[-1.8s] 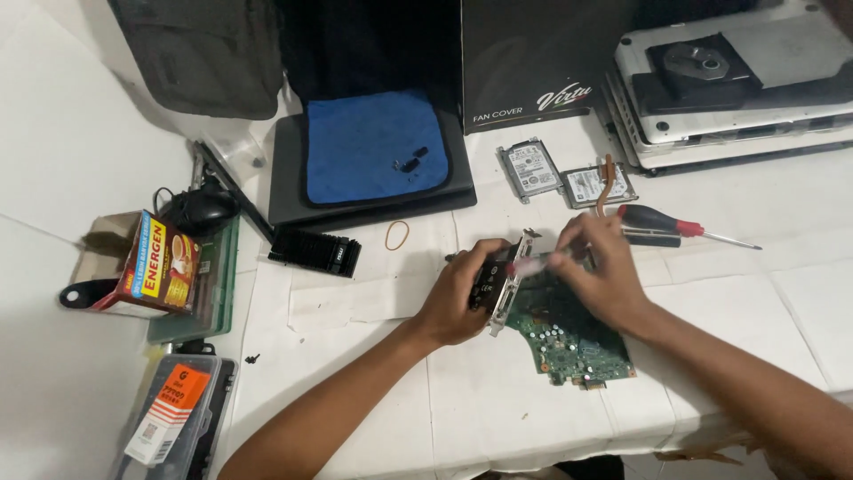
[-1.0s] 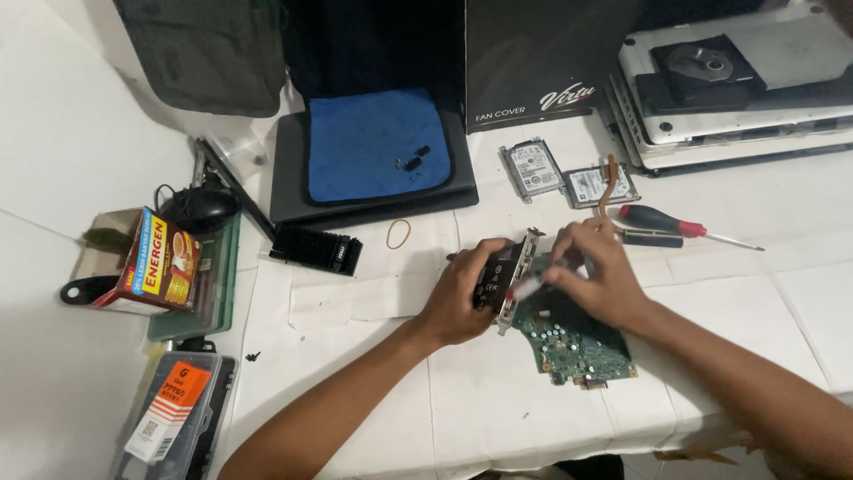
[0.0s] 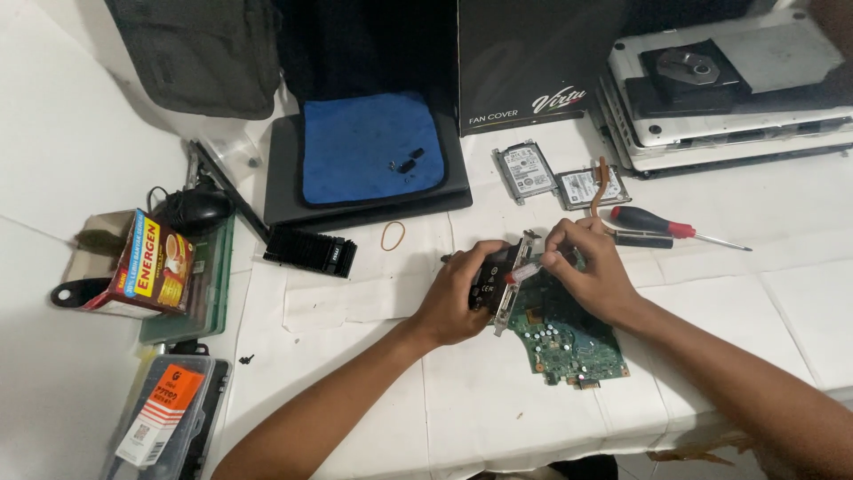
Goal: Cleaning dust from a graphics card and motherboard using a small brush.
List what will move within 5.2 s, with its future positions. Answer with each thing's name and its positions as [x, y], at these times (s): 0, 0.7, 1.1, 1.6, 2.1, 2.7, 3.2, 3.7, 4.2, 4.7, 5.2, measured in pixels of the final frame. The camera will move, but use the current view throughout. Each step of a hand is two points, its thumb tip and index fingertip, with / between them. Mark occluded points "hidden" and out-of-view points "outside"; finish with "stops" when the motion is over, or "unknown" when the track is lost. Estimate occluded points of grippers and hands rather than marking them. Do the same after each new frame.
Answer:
toothbrush with red and white bristles: [533, 268] [533, 271] [532, 271] [532, 272] [533, 273] [536, 255] [541, 240] [529, 258] stops
right hand: [540, 254]/[547, 258] [541, 257]/[546, 262] [540, 257]/[547, 262] [539, 258]/[546, 263] [539, 258]/[546, 263] [548, 244]/[553, 254] [555, 236]/[555, 241] [540, 252]/[545, 259] stops

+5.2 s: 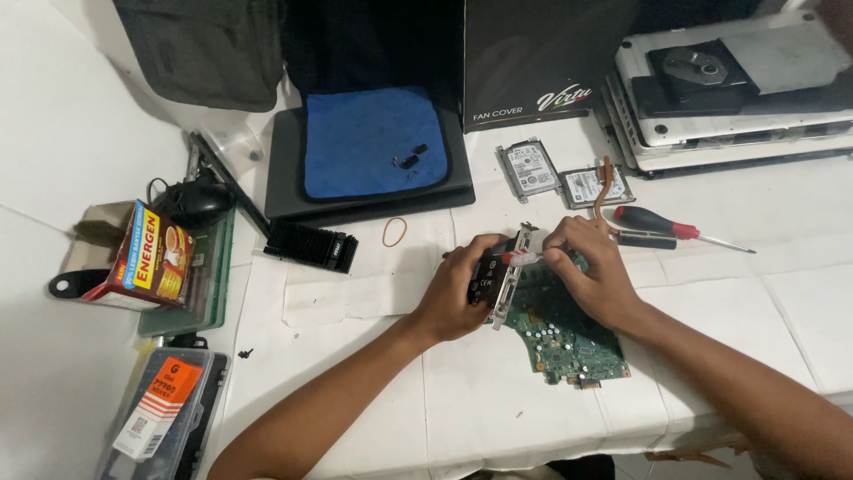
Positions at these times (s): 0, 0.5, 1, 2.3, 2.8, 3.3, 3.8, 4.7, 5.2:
toothbrush with red and white bristles: [533, 257] [533, 257] [533, 258] [568, 267] [637, 461] [628, 455] [543, 234] [514, 282] [537, 238]
right hand: [544, 249]/[543, 260] [544, 249]/[544, 261] [545, 248]/[544, 260] [562, 277]/[554, 266] outside outside [561, 242]/[553, 228] [532, 269]/[536, 269] [544, 256]/[547, 260]

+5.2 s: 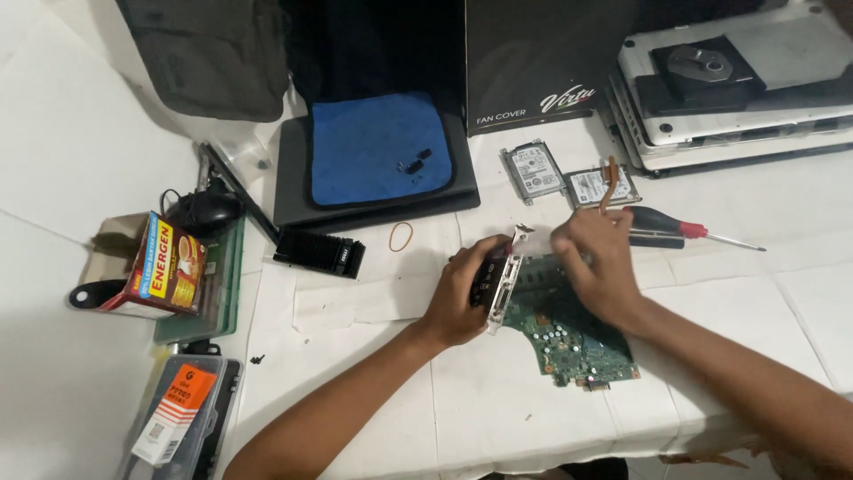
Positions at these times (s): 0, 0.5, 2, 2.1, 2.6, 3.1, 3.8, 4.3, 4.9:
toothbrush with red and white bristles: [541, 240] [536, 265] [518, 319] [538, 267] [528, 290] [532, 284] [527, 297] [549, 245] [548, 245]
right hand: [548, 258]/[552, 262] [547, 265]/[566, 248] [531, 296]/[545, 277] [551, 263]/[562, 249] [540, 278]/[555, 263] [545, 264]/[559, 253] [544, 278]/[555, 260] [560, 244]/[575, 235] [559, 242]/[574, 232]

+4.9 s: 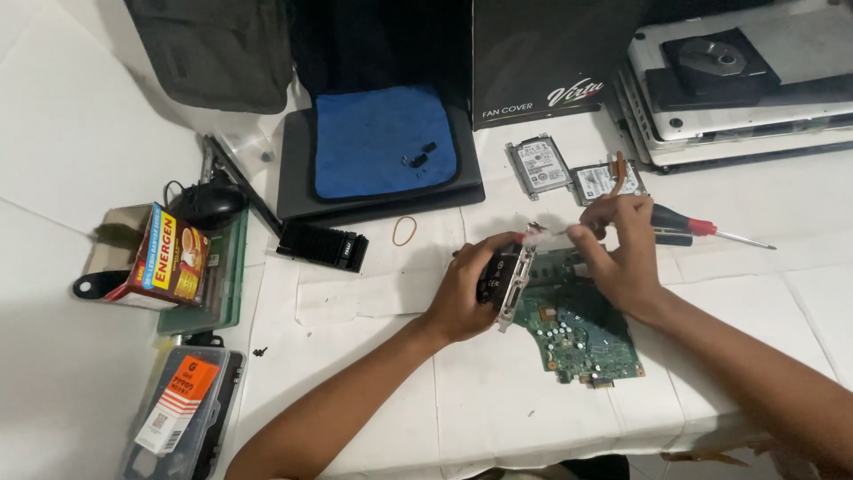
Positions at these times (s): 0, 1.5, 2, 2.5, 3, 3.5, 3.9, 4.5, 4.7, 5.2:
toothbrush with red and white bristles: [554, 239] [558, 236] [529, 280] [527, 288] [556, 236] [526, 285] [525, 298] [554, 237] [521, 306] [539, 265]
right hand: [565, 236]/[581, 226] [569, 235]/[579, 226] [544, 267]/[559, 253] [546, 265]/[558, 250] [568, 230]/[581, 222] [545, 270]/[560, 254] [539, 278]/[556, 260] [565, 235]/[577, 225] [534, 287]/[550, 266] [552, 256]/[567, 240]

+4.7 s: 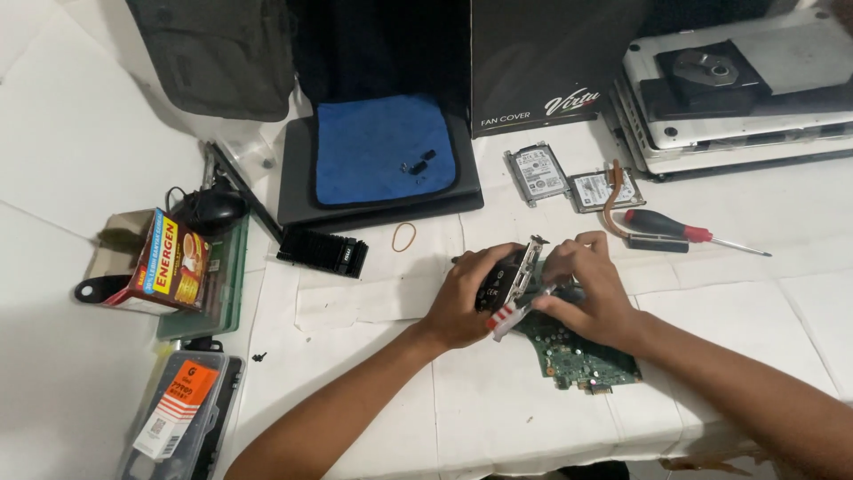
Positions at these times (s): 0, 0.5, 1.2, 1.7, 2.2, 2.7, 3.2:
toothbrush with red and white bristles: [520, 313] [538, 273] [518, 326] [548, 259] [551, 255] [528, 303] [528, 299]
right hand: [533, 295]/[549, 274] [551, 264]/[565, 248] [529, 304]/[544, 279] [560, 252]/[574, 240] [560, 256]/[574, 242] [537, 287]/[552, 270] [540, 283]/[554, 267]

